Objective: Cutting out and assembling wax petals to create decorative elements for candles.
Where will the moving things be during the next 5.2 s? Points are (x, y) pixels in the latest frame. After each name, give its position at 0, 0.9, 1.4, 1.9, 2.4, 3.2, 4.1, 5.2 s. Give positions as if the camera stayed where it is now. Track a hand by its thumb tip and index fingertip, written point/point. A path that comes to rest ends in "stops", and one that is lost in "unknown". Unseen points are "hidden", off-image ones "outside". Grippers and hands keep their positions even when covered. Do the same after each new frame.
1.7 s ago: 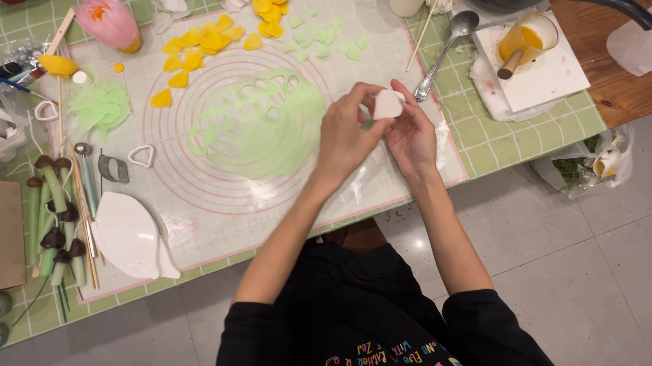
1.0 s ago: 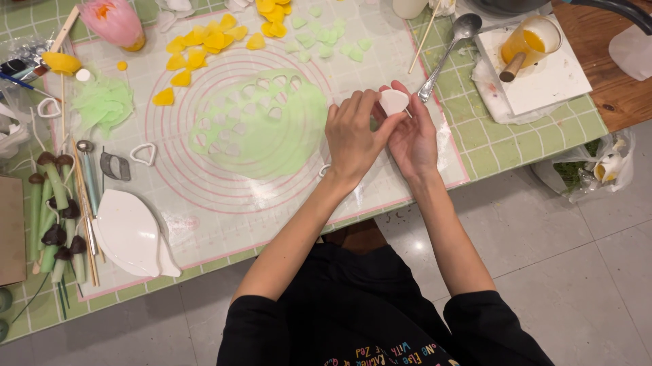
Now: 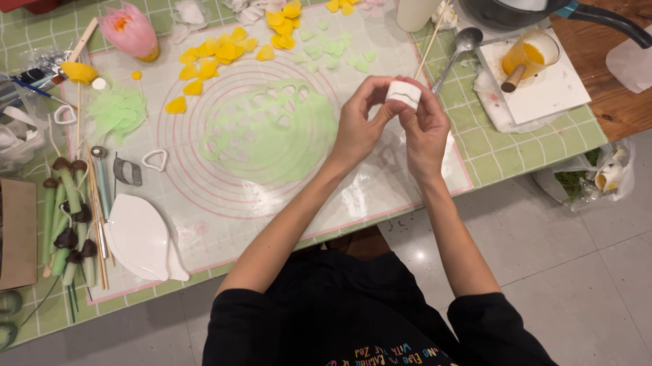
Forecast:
white petal mold, convex half: (404, 90) (360, 87) (339, 77) (345, 79) (341, 87) (352, 93) (356, 90) (337, 103)
white petal mold, concave half: (402, 100) (363, 97) (346, 86) hidden hidden (363, 101) hidden (400, 100)
left hand: (402, 104)/(397, 86) (361, 89)/(361, 87) (349, 79)/(346, 76) (354, 83)/(352, 79) (350, 89)/(346, 94) (364, 98)/(359, 100) (362, 95)/(360, 96) (363, 104)/(358, 93)
right hand: (403, 108)/(407, 79) (364, 97)/(367, 86) (351, 86)/(353, 75) (365, 84)/(362, 78) (359, 90)/(357, 89) (371, 99)/(369, 95) (372, 96)/(371, 92) (412, 105)/(400, 80)

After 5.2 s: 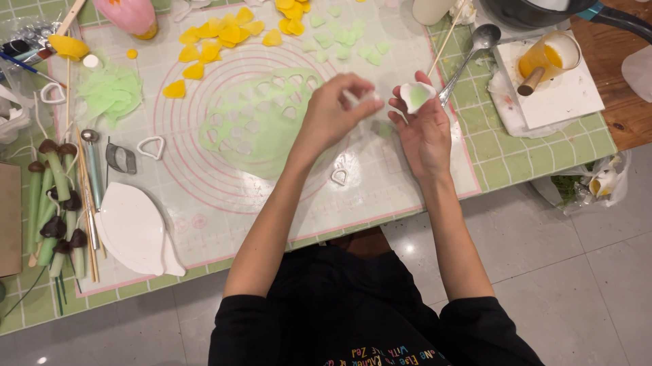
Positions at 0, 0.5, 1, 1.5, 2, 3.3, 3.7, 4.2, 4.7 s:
white petal mold, convex half: (354, 99) (372, 139) stops
white petal mold, concave half: (417, 97) (411, 106) (407, 111) (402, 111) (401, 106) (429, 107) (423, 100) (422, 95) (408, 102)
light green wax petal: (418, 97) (412, 105) (406, 110) (399, 113) (396, 106) hidden hidden hidden hidden
light green wax petal: (384, 129) (384, 129) (384, 129) (384, 129) (384, 129) (384, 129) (384, 129) (381, 119) (410, 102)
left hand: (377, 99)/(372, 86) (395, 105)/(396, 92) (396, 122)/(398, 102) (394, 115)/(387, 107) (386, 105)/(378, 100) (349, 51)/(349, 46) (382, 113)/(390, 107) (377, 110)/(378, 105) (404, 97)/(400, 92)
right hand: (430, 104)/(418, 75) (424, 109)/(407, 98) (417, 112)/(403, 103) (411, 115)/(396, 94) (415, 107)/(394, 90) (454, 96)/(428, 84) (451, 93)/(424, 79) (449, 95)/(424, 78) (431, 92)/(401, 81)

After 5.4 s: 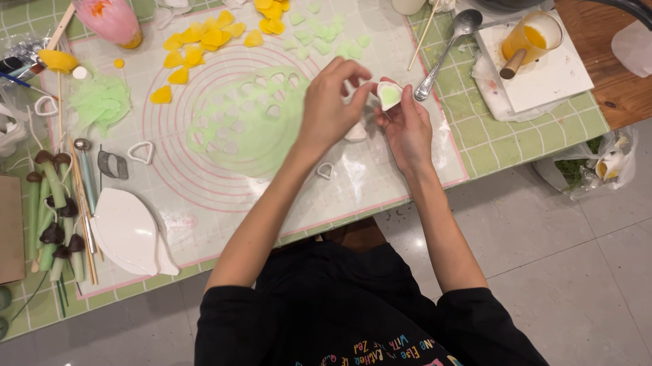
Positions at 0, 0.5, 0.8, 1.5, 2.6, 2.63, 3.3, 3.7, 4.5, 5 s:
white petal mold, convex half: (356, 132) (360, 100) (384, 96) (387, 95) (391, 95) (389, 96) (382, 92) (378, 90) (381, 85) (384, 85)
left hand: (370, 87)/(368, 80) (365, 117)/(356, 81) (384, 117)/(383, 79) (387, 104)/(373, 74) (387, 97)/(384, 94) (386, 96)/(384, 92) (380, 93)/(377, 88) (374, 95)/(375, 88) (384, 90)/(383, 79) (386, 92)/(387, 80)
right hand: (412, 87)/(382, 82) (412, 87)/(379, 87) (412, 89)/(378, 93) (394, 101)/(380, 83) (392, 100)/(387, 86) (393, 99)/(389, 83) (384, 101)/(385, 95) (383, 96)/(381, 90) (386, 94)/(388, 86) (386, 99)/(394, 80)

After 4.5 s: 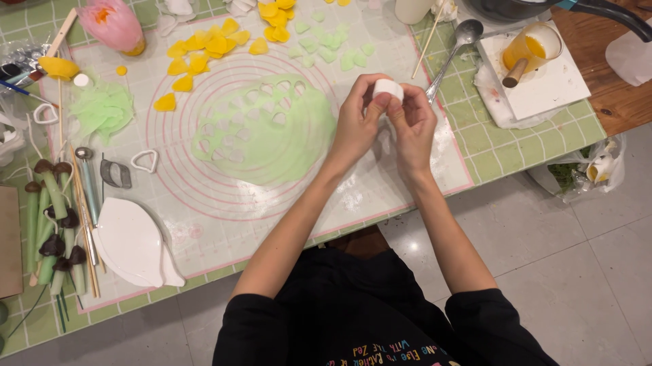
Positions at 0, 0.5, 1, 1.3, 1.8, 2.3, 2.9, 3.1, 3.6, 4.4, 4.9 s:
white petal mold, convex half: (388, 89) (392, 89) (393, 94) (391, 94) (396, 102) (370, 95) (377, 122) stops
white petal mold, concave half: hidden (391, 98) (391, 101) (389, 101) (407, 105) (408, 106) (409, 112) (409, 116) (402, 121) (423, 100) (426, 106)
light green wax petal: hidden hidden hidden hidden hidden (408, 106) (408, 111) (407, 115) (397, 120) hidden hidden
left hand: (389, 94)/(388, 82) (391, 96)/(393, 84) (391, 99)/(389, 97) (389, 99)/(388, 97) (394, 98)/(388, 96) (384, 88)/(388, 76) (398, 113)/(397, 104) (398, 124)/(400, 108) (393, 130)/(387, 112) (346, 41)/(341, 38) (340, 155)/(332, 146)
right hand: (391, 98)/(392, 90) (393, 103)/(400, 84) (397, 104)/(400, 100) (395, 103)/(397, 99) (407, 108)/(404, 86) (420, 109)/(407, 91) (420, 116)/(410, 108) (419, 118)/(411, 108) (411, 124)/(403, 109) (443, 100)/(421, 82) (453, 101)/(428, 86)

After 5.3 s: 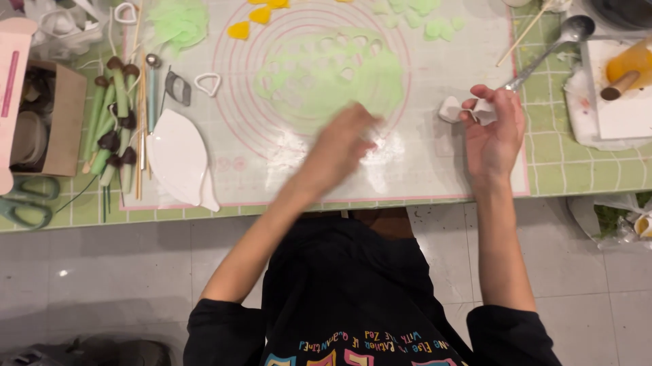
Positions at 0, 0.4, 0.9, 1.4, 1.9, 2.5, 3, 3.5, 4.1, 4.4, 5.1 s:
white petal mold, concave half: (484, 112) (392, 98) (355, 81) (345, 76) (342, 80) (342, 79) (349, 78) (348, 77) (353, 76) (355, 77) (363, 105)
small white petal cutter: (355, 116) (312, 81) (316, 80) (315, 78) (315, 81) (317, 80) (320, 80) (320, 80) (318, 79) (320, 78) hidden
left hand: (372, 147)/(379, 121) (320, 92)/(320, 52) (322, 91)/(325, 49) (298, 92)/(313, 75) (304, 101)/(314, 83) (313, 90)/(312, 80) (320, 90)/(320, 77) (317, 92)/(321, 76) (316, 90)/(317, 74) (317, 89)/(318, 75) (312, 87)/(314, 82)
right hand: (503, 95)/(495, 96) (361, 100)/(360, 83) (333, 87)/(326, 71) (323, 89)/(322, 71) (323, 93)/(328, 82) (328, 96)/(323, 78) (330, 97)/(322, 73) (331, 97)/(323, 74) (332, 94)/(326, 61) (335, 93)/(329, 62) (338, 120)/(334, 91)

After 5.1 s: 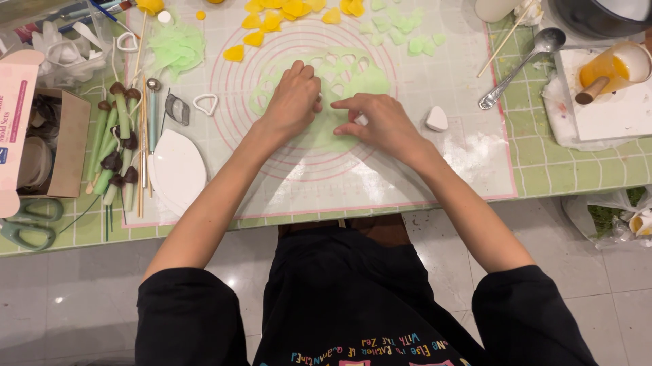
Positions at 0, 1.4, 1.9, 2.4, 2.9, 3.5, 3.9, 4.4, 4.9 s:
white petal mold, convex half: (436, 119) (436, 119) (436, 119) (436, 119) (436, 119) (436, 119) (436, 119) (447, 118) (460, 142)
white petal mold, concave half: (361, 120) (419, 143) (423, 147) (437, 149) (441, 157) (424, 153) (437, 161) (469, 150) (462, 147)
small white petal cutter: hidden (378, 136) (375, 145) (373, 147) (383, 173) (383, 173) (383, 173) (383, 173) hidden
light green wax petal: hidden (381, 137) (386, 142) (398, 140) (415, 136) (423, 152) (436, 162) (470, 151) hidden
left hand: (311, 104)/(313, 100) (378, 132)/(381, 130) (378, 141)/(382, 135) (375, 144)/(376, 140) (407, 136)/(403, 138) (420, 148)/(411, 146) (434, 151)/(432, 148) (447, 128)/(459, 103) (458, 162)/(475, 124)
right hand: (337, 135)/(333, 108) (383, 142)/(383, 122) (387, 146)/(388, 128) (408, 141)/(405, 147) (429, 138)/(418, 144) (441, 139)/(414, 143) (451, 148)/(426, 146) (494, 146)/(464, 136) (476, 136)/(451, 131)

